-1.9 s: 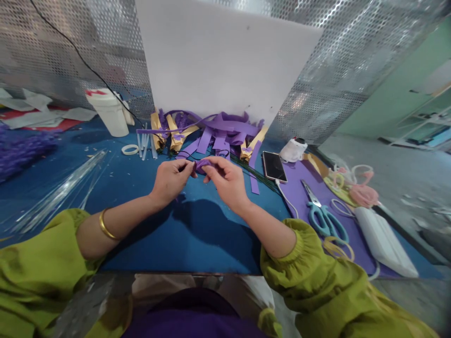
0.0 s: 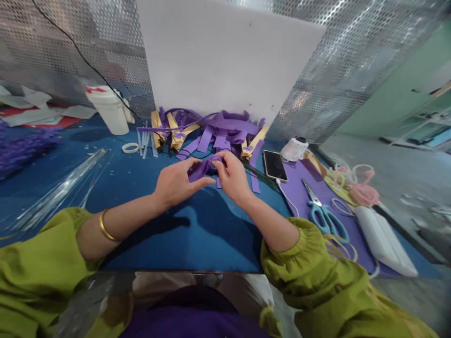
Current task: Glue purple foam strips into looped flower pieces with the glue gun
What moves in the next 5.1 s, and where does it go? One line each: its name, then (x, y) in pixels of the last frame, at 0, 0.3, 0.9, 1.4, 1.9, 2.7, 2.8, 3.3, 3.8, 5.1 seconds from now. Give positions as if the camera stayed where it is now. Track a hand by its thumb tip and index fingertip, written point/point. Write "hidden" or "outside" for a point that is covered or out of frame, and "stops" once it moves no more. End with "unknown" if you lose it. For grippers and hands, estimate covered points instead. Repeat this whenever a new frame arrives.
left hand: (212, 179)/(202, 164) (207, 177)/(201, 166) (201, 168)/(197, 171) (197, 166)/(196, 165) (201, 164)/(200, 163) (203, 165)/(199, 167) (202, 164)/(198, 168) (204, 163)/(204, 169) (207, 173)/(200, 171) (198, 166)/(196, 169)
right hand: (215, 160)/(213, 162) (213, 161)/(211, 162) (215, 159)/(212, 162) (208, 165)/(204, 166) (202, 170)/(198, 167) (200, 172)/(197, 167) (200, 174)/(197, 167) (207, 169)/(204, 168) (213, 164)/(211, 162) (206, 167)/(205, 167)

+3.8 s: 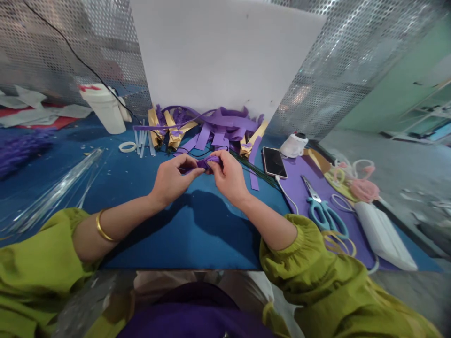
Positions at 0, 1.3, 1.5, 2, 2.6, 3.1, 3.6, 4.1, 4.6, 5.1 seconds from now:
purple foam strip: (204, 163) (202, 164) (199, 169) (204, 166) (201, 169) (204, 166) (204, 166) (200, 167) (196, 168) (202, 167)
left hand: (205, 171)/(198, 169) (195, 164)/(194, 167) (200, 164)/(197, 167) (202, 163)/(202, 164) (203, 166)/(197, 164) (207, 173)/(201, 179) (202, 172)/(196, 186) (209, 173)/(209, 170) (206, 171)/(202, 179) (206, 167)/(203, 177)
right hand: (211, 162)/(209, 160) (204, 165)/(202, 165) (197, 172)/(195, 170) (203, 168)/(197, 162) (204, 171)/(197, 167) (204, 166)/(201, 165) (204, 169)/(199, 167) (207, 170)/(197, 163) (202, 172)/(195, 163) (201, 171)/(195, 165)

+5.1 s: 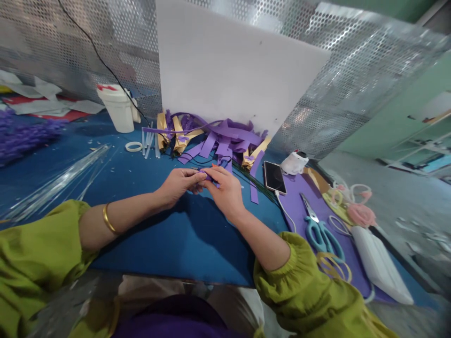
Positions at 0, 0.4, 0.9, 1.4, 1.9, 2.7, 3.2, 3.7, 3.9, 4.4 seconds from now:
purple foam strip: (205, 175) (204, 179) (198, 181) (200, 180) (206, 178) (199, 182) (202, 180) (200, 179) (199, 180) (200, 184)
left hand: (210, 175)/(205, 185) (214, 185)/(213, 181) (211, 184)/(213, 174) (137, 284)/(156, 250) (209, 184)/(208, 176) (203, 180)/(195, 186) (203, 177)/(193, 186) (201, 177)/(192, 190) (201, 174)/(192, 190) (203, 179)/(192, 193)
right hand: (203, 178)/(198, 172) (211, 183)/(202, 173) (210, 184)/(201, 176) (199, 186)/(195, 179) (207, 179)/(201, 174) (196, 186)/(197, 179) (196, 183)/(206, 191) (198, 179)/(200, 188) (197, 180)/(201, 190) (192, 188)/(199, 196)

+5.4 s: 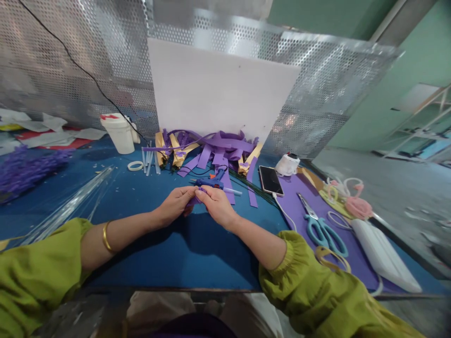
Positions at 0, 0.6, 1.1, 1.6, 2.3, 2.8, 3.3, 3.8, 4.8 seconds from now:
purple foam strip: (196, 193) (202, 182) (228, 174) (256, 177) (281, 176) stops
purple foam strip: (228, 143) (228, 143) (228, 143) (228, 143) (220, 143) (224, 138) (253, 88) hidden (205, 235)
left hand: (201, 187)/(194, 203) (197, 184)/(189, 196) (195, 183)/(186, 194) (199, 188)/(192, 198) (202, 191)/(194, 201) (203, 192)/(193, 202) (196, 186)/(193, 187) (222, 248)/(219, 195) (198, 241)/(202, 231)
right hand: (195, 191)/(205, 202) (208, 186)/(209, 189) (271, 162)/(272, 163) (285, 164)/(283, 165) (244, 147)/(244, 147) (249, 138)/(250, 138) (294, 96)/(293, 97) (243, 191)/(237, 196) (238, 234)/(232, 232)

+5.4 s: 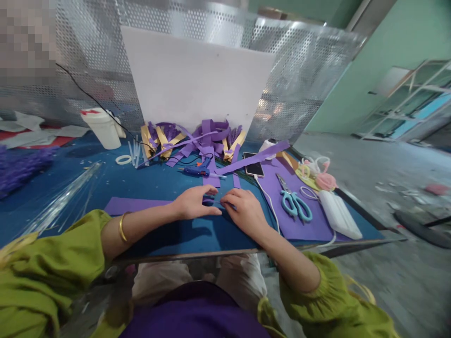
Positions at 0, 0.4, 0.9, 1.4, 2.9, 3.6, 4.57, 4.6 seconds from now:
purple foam strip: (159, 205) (157, 184) (170, 176) (171, 183) (174, 195) (180, 176) (176, 196) (176, 196)
left hand: (220, 211)/(218, 195) (188, 156)/(184, 165) (193, 166)/(193, 169) (195, 169)/(193, 174) (196, 176)/(197, 181) (195, 176)/(198, 178) (195, 172)/(196, 181) (195, 172)/(196, 181)
right hand: (223, 202)/(221, 204) (200, 162)/(195, 144) (203, 168)/(199, 167) (198, 178)/(193, 171) (199, 168)/(205, 167) (200, 169)/(202, 168) (196, 173)/(199, 176) (196, 173)/(199, 177)

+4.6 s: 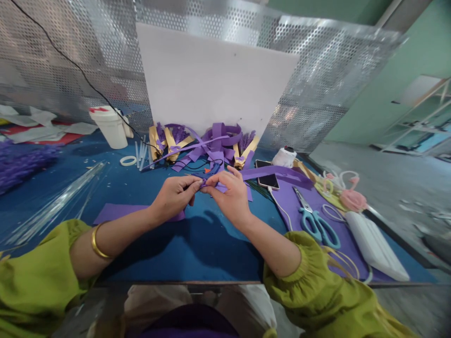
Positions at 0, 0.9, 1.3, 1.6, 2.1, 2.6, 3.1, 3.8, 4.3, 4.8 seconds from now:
purple foam strip: (179, 215) (203, 181) (203, 181) (198, 183) (202, 182) (198, 185) (202, 182) (205, 156) (200, 160) (195, 162)
left hand: (203, 183)/(203, 192) (203, 179)/(200, 192) (205, 186)/(204, 190) (197, 180)/(198, 187) (201, 180)/(203, 189) (203, 179)/(200, 189) (206, 187)/(204, 186) (201, 157)/(200, 166) (199, 162)/(197, 172) (196, 157)/(199, 166)
right hand: (204, 183)/(206, 187) (216, 174)/(216, 178) (215, 174)/(215, 178) (202, 184)/(203, 188) (203, 183)/(204, 177) (211, 178)/(211, 179) (213, 177)/(213, 179) (211, 153)/(212, 154) (209, 156)/(210, 157) (199, 163)/(200, 159)

